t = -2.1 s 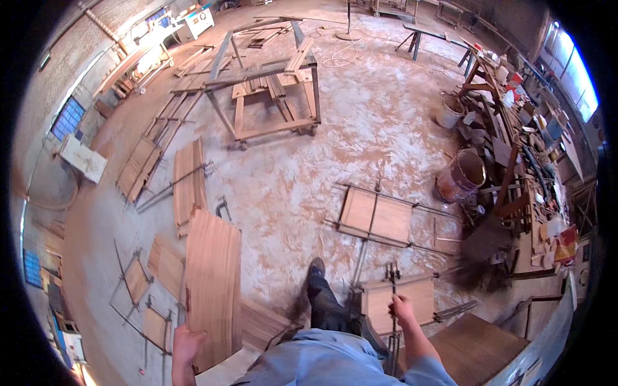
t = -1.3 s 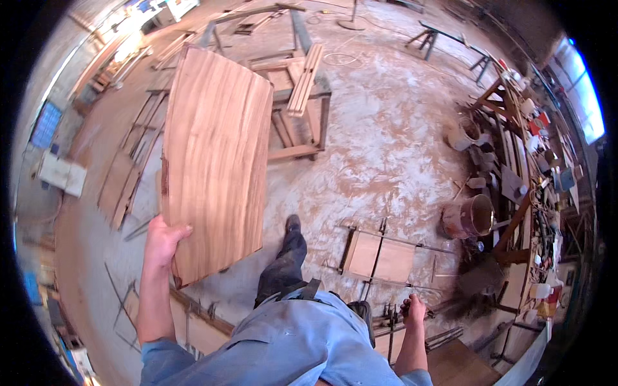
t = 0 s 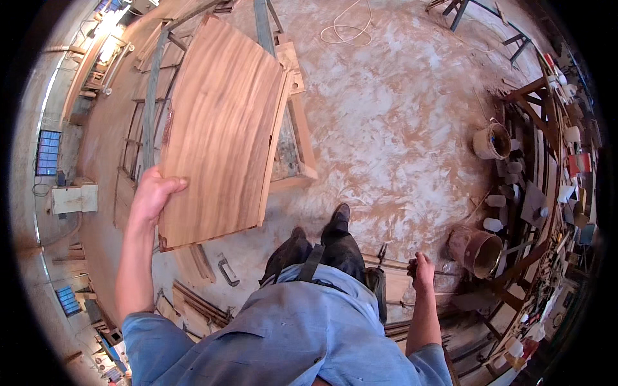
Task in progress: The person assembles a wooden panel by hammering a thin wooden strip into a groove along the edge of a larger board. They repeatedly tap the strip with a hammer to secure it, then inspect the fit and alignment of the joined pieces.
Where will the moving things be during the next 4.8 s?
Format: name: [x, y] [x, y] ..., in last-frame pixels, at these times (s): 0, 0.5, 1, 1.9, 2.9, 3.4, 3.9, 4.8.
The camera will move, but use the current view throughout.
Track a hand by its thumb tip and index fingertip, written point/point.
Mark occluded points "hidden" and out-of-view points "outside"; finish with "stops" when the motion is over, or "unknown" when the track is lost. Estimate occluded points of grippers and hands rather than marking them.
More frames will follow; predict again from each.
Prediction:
large wooden panel: [220, 140] [226, 136] [229, 135] [229, 129] [231, 125] [236, 126] [231, 133] [227, 140]
left hand: [183, 182]/[186, 166] [188, 181]/[191, 164] [188, 179]/[191, 163] [192, 166]/[194, 150] [193, 186]/[196, 174] [201, 189]/[205, 177] [200, 193]/[202, 181] [193, 186]/[192, 175]
right hand: [418, 252]/[414, 255] [416, 242]/[411, 245] [411, 244]/[407, 247] [388, 227]/[384, 232] [254, 209]/[263, 207] [253, 213]/[258, 208] [259, 211]/[254, 209] [248, 206]/[245, 205]

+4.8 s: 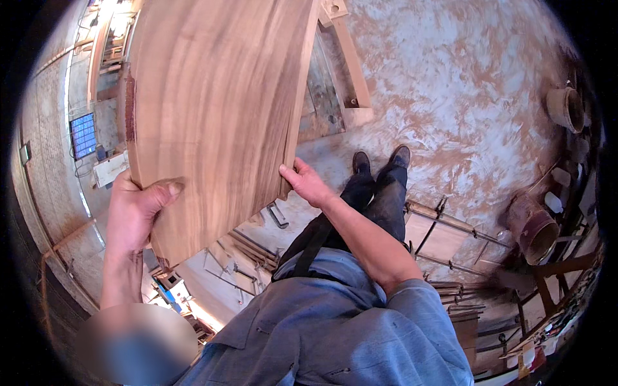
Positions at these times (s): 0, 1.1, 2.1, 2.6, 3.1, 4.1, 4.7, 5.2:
large wooden panel: [217, 106] [214, 117] [199, 122] [199, 121] [195, 117] [204, 123] [195, 107] [238, 73]
long grooved wooden rail: [301, 82] [300, 85] [297, 103] [293, 102] [288, 103] [285, 111] [287, 91] [326, 93]
left hand: [176, 191]/[177, 168] [164, 181]/[166, 163] [155, 187]/[139, 174] [151, 192]/[136, 172] [143, 193]/[135, 181] [129, 206]/[114, 190] [161, 201]/[143, 178] [192, 168]/[183, 143]
right hand: [279, 167]/[279, 161] [275, 171]/[277, 158] [288, 156]/[265, 160] [284, 155]/[266, 159] [280, 158]/[263, 165] [282, 171]/[257, 174] [278, 170]/[270, 182] [373, 141]/[373, 144]

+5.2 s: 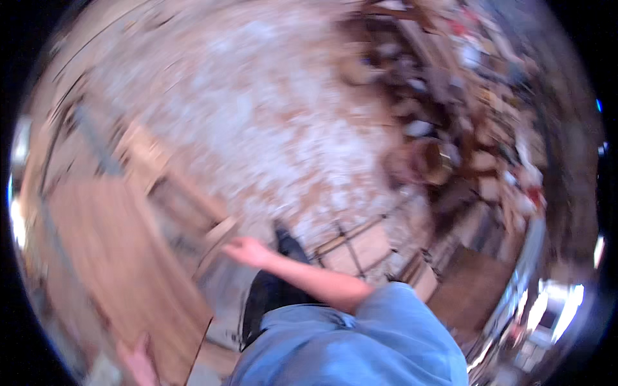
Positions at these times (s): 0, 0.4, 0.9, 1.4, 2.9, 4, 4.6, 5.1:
large wooden panel: [126, 265] [127, 245] [125, 274] [136, 271] [134, 284] stops
long grooved wooden rail: [174, 246] [171, 254] [168, 260] [166, 250] [163, 260] stops
short wooden strip with tenon: hidden hidden hidden hidden hidden [153, 367] [154, 336] [136, 367]
claw hammer: hidden hidden hidden hidden hidden [297, 115] [340, 188] [330, 177]
left hand: [140, 333]/[127, 323] [135, 320]/[133, 318] [131, 333]/[118, 313] [130, 335]/[104, 323] [249, 250]/[223, 256] [189, 383]/[190, 382] [155, 328]/[166, 329] [143, 363]/[142, 357]
right hand: [224, 249]/[231, 249] [289, 212]/[293, 219] [371, 244]/[369, 247] [408, 235]/[406, 239] [421, 151]/[413, 157] [274, 120]/[288, 121] [343, 191]/[351, 202] [326, 183]/[337, 186]

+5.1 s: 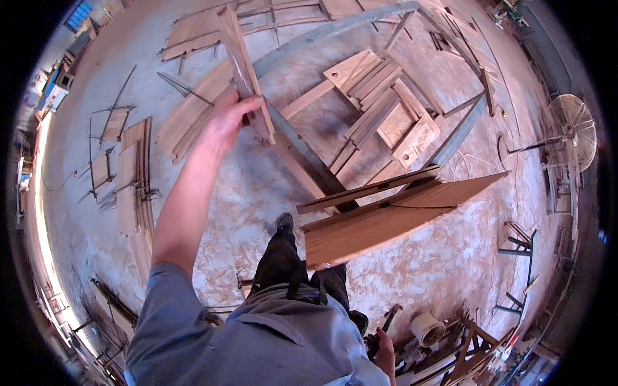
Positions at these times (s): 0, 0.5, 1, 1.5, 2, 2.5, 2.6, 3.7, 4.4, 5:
short wooden strip with tenon: [245, 75] [355, 18] [435, 89] [434, 101] [435, 104] [411, 109] [410, 119] [411, 151] [421, 170] [417, 179]
claw hammer: [384, 330] [412, 308] [426, 305] [477, 261] [492, 175] [482, 169] [483, 166] [561, 254] [536, 217] [513, 221]
left hand: [257, 100]/[261, 99] [422, 98]/[400, 71] [456, 173]/[456, 150] [456, 182]/[453, 159] [452, 194]/[452, 172] [424, 199]/[414, 187] [411, 208]/[398, 193] [410, 205]/[398, 187] [414, 212]/[397, 194] [410, 212]/[395, 202]
right hand: [380, 327]/[376, 333] [411, 300]/[407, 304] [424, 298]/[421, 303] [470, 263]/[467, 257] [481, 178]/[477, 175] [473, 168]/[469, 172] [473, 170]/[469, 171] [563, 264]/[552, 252] [533, 233]/[530, 214] [511, 233]/[516, 225]

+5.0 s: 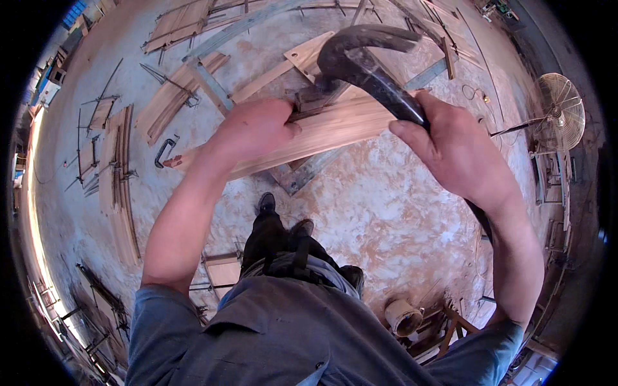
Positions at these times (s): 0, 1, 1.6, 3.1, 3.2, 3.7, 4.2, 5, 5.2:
large wooden panel: [309, 135] [273, 169] [273, 173] [274, 174] [275, 174] [320, 127] [340, 155] [348, 169] [349, 165]
long grooved wooden rail: hidden [255, 134] [256, 136] [258, 136] [260, 136] [283, 122] [339, 141] [339, 136] [339, 134]
short wooden strip with tenon: [305, 101] [298, 126] [298, 129] [300, 129] [301, 131] [322, 125] [306, 160] [308, 170] [310, 165]
claw hammer: [406, 106] [450, 172] [447, 176] [464, 189] [447, 186] [437, 217] [402, 276] [395, 265] [404, 256]
left hand: [290, 129]/[280, 124] [314, 149]/[304, 128] [316, 153]/[308, 134] [321, 150]/[308, 131] [321, 156]/[312, 138] [302, 143]/[295, 133] [286, 185]/[287, 157] [293, 204]/[292, 170] [290, 196]/[294, 163]
right hand: [401, 117]/[421, 118] [428, 184]/[448, 191] [422, 187]/[439, 200] [434, 188]/[453, 196] [420, 198]/[440, 205] [426, 218]/[425, 218] [401, 255]/[399, 264] [387, 248]/[389, 252] [398, 234]/[400, 239]

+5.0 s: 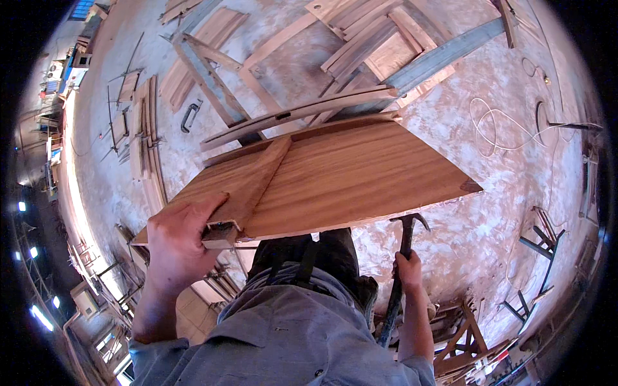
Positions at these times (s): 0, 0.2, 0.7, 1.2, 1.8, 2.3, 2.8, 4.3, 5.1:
large wooden panel: [314, 183] [316, 178] [300, 133] [265, 90] [257, 80] [253, 79] [259, 78] [275, 161] [254, 135]
long grooved wooden rail: [304, 133] [305, 131] [353, 116] [378, 110] [372, 107] [371, 107] [370, 110] [271, 127] hidden
long grooved wooden rail: [297, 113] [297, 113] [297, 113] [297, 113] [297, 113] [297, 113] [297, 113] [298, 97] [260, 60]
short wooden strip with tenon: [251, 188] [251, 183] [176, 180] [129, 149] [121, 143] [119, 139] [124, 137] [262, 167] hidden
claw hammer: [401, 275] [411, 270] [432, 219] [420, 183] [416, 175] [421, 172] [416, 177] [467, 157] [409, 128]
left hand: [228, 233]/[221, 195] [222, 224]/[221, 187] [192, 188]/[194, 155] [162, 166]/[159, 133] [156, 159]/[151, 126] [154, 155]/[147, 122] [157, 154]/[153, 124] [259, 120]/[263, 109] [173, 134]/[180, 103]
right hand: [397, 253]/[399, 257] [412, 241]/[413, 246] [435, 201]/[430, 207] [428, 160]/[414, 165] [423, 152]/[411, 159] [426, 151]/[413, 157] [419, 153]/[407, 163] [473, 133]/[467, 118] [440, 93]/[448, 85]

